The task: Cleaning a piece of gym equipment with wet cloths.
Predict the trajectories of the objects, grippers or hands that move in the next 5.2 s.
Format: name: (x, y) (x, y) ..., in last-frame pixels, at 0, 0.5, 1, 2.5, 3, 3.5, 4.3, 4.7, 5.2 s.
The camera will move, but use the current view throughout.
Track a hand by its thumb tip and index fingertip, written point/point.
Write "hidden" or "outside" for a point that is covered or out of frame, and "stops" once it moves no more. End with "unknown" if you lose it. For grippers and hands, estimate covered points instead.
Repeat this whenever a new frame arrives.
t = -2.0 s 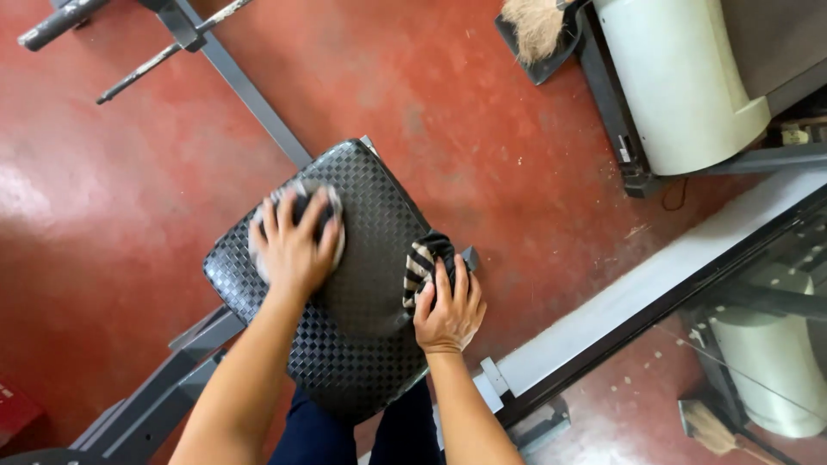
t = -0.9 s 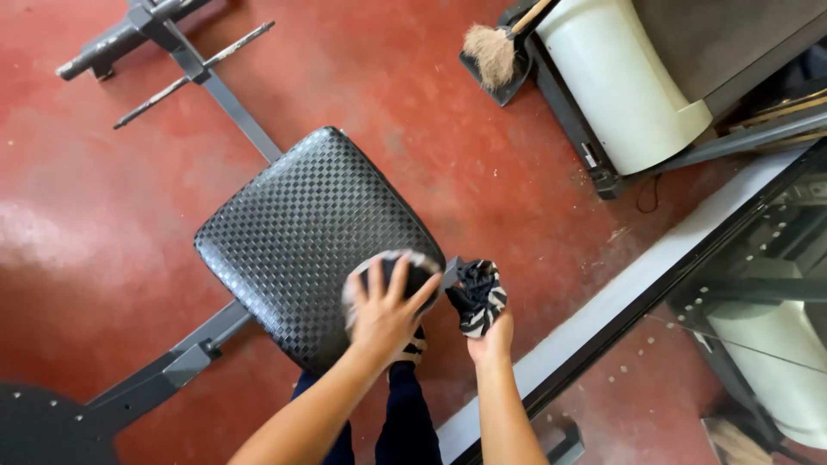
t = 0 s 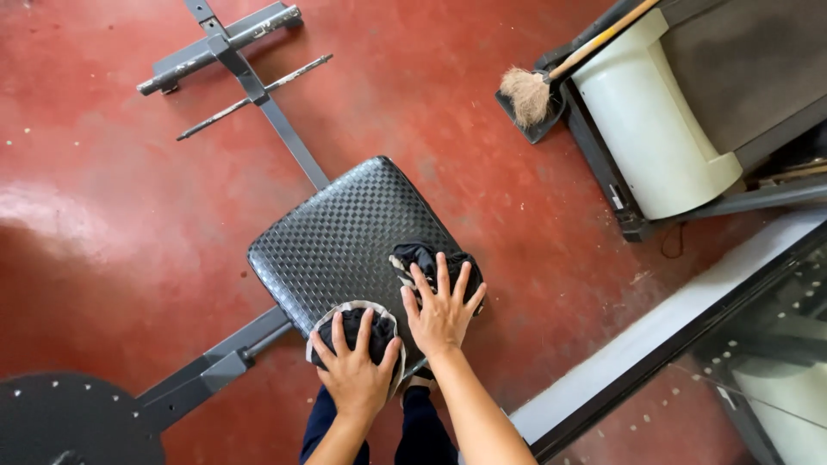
round black cloth with light gray rim: (357, 344) (353, 321) (333, 301) (459, 244) (471, 228) (328, 220) (372, 341) (368, 350) (368, 339)
black cloth with striped edge: (437, 275) (424, 270) (422, 271) (425, 274) (426, 266) (427, 266) (438, 304) (442, 305) (442, 296)
left hand: (396, 343)/(369, 312) (390, 318)/(358, 292) (369, 293)/(337, 273) (496, 262)/(485, 253) (498, 241)/(474, 230) (365, 224)/(344, 200) (404, 355)/(384, 323) (418, 365)/(394, 327) (413, 350)/(397, 314)
right hand: (406, 290)/(416, 265) (400, 293)/(400, 267) (394, 298)/(398, 267) (413, 302)/(419, 290) (410, 300)/(417, 269) (412, 290)/(413, 265) (418, 322)/(429, 307) (420, 321)/(416, 293) (409, 306)/(407, 279)

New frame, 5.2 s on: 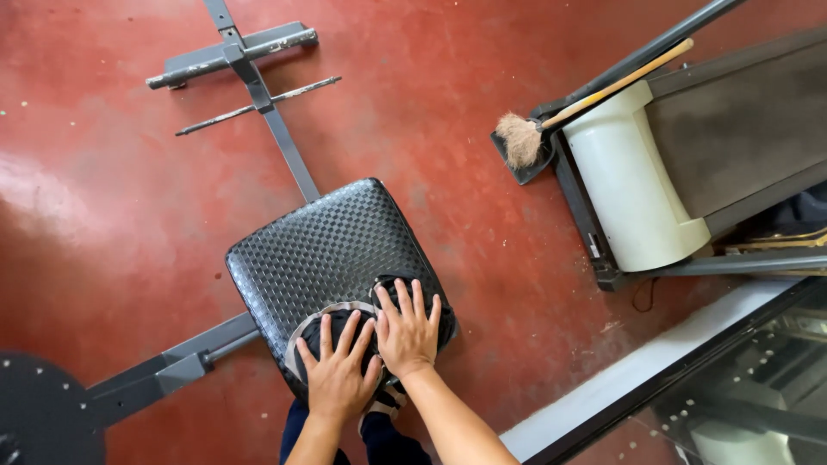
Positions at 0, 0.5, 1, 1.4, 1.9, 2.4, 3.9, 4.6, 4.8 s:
round black cloth with light gray rim: (335, 344) (329, 295) (327, 217) (336, 256) (328, 316) (334, 307) (321, 276) (287, 262) (296, 209)
black cloth with striped edge: (413, 307) (409, 294) (413, 291) (412, 291) (412, 294) (413, 294) (414, 283) stops
left hand: (379, 359)/(367, 322) (371, 314)/(364, 278) (368, 228)/(357, 198) (376, 272)/(375, 241) (373, 335)/(367, 296) (372, 330)/(371, 291) (354, 297)/(355, 259) (319, 280)/(325, 249) (335, 206)/(325, 183)
right hand: (380, 315)/(381, 287) (382, 303)/(385, 274) (383, 302)/(388, 271) (383, 300)/(391, 269) (382, 298)/(390, 267) (383, 299)/(392, 267) (381, 286)/(394, 257) stops

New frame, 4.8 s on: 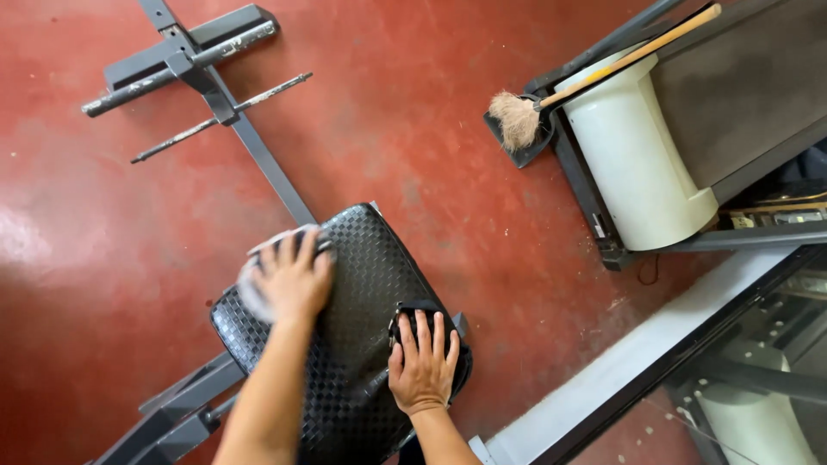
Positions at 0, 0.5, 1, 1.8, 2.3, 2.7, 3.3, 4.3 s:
round black cloth with light gray rim: (286, 270) (335, 393) (359, 421) (398, 397) (363, 402) (400, 329) (388, 294) (249, 317)
black cloth with striped edge: (429, 341) (426, 337) (442, 374) (456, 369) (441, 336) (455, 324) (434, 311) (305, 303)
left hand: (328, 259)/(314, 234) (381, 402)/(370, 363) (403, 440)/(405, 401) (425, 430)/(445, 389) (410, 424)/(411, 380) (435, 363)/(442, 335) (423, 315)/(421, 302) (286, 319)/(279, 306)
right hand: (394, 345)/(403, 314) (390, 343)/(403, 309) (462, 352)/(454, 339) (480, 365)/(460, 354) (449, 333)/(445, 322) (455, 329)/(450, 321) (422, 300)/(430, 280) (277, 320)/(272, 290)

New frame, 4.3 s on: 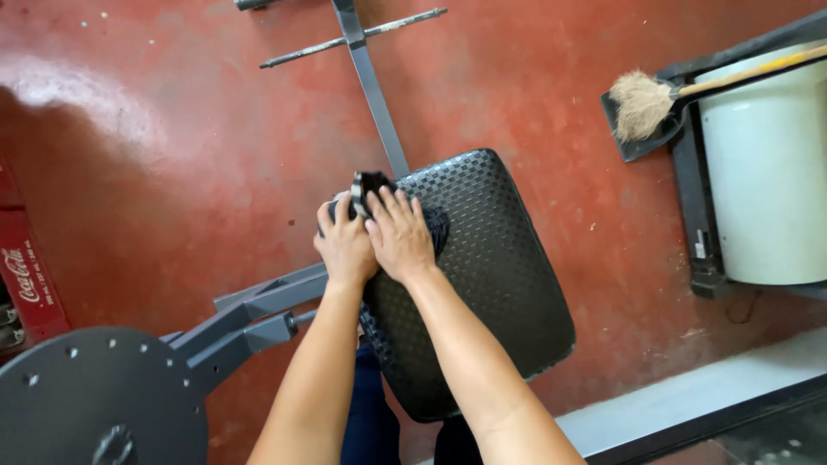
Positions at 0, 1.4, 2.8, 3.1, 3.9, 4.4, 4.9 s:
round black cloth with light gray rim: (341, 217) (425, 293) (429, 226) (431, 211) (441, 246) (359, 242) (419, 292)
black cloth with striped edge: (398, 216) (507, 276) (511, 265) (516, 264) (515, 272) (506, 262) (506, 267)
left hand: (374, 227)/(369, 215) (456, 303)/(452, 271) (472, 234)/(465, 205) (483, 223)/(470, 185) (476, 263)/(488, 235) (404, 249)/(394, 217) (462, 320)/(464, 280)
right hand: (369, 224)/(370, 194) (478, 276)/(494, 251) (486, 268)/(502, 240) (486, 266)/(503, 239) (492, 266)/(500, 244) (486, 261)/(496, 240) (479, 264)/(496, 242)

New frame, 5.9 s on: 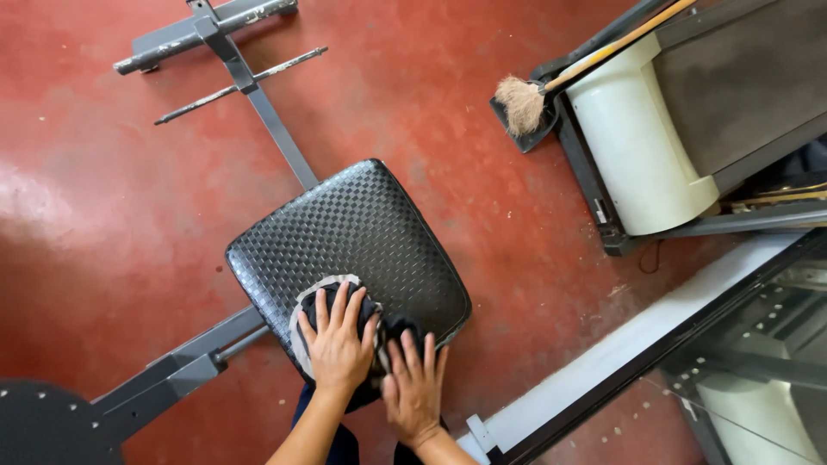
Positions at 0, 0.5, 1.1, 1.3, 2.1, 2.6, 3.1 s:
round black cloth with light gray rim: (335, 323) (338, 328) (334, 330) (338, 331) (332, 330) (332, 327) (324, 298)
black cloth with striped edge: (403, 351) (444, 302) (386, 275) (423, 323) (435, 263) (401, 279) (438, 297)
left hand: (373, 321)/(358, 290) (381, 327)/(361, 294) (372, 324)/(353, 295) (366, 319)/(347, 293) (357, 316)/(336, 292) (358, 312)/(339, 291) (374, 288)/(356, 262)
right hand: (390, 370)/(396, 334) (433, 298)/(457, 273) (368, 294)/(379, 254) (401, 347)/(408, 308) (392, 281)/(404, 240) (371, 292)/(353, 271) (402, 294)/(394, 272)

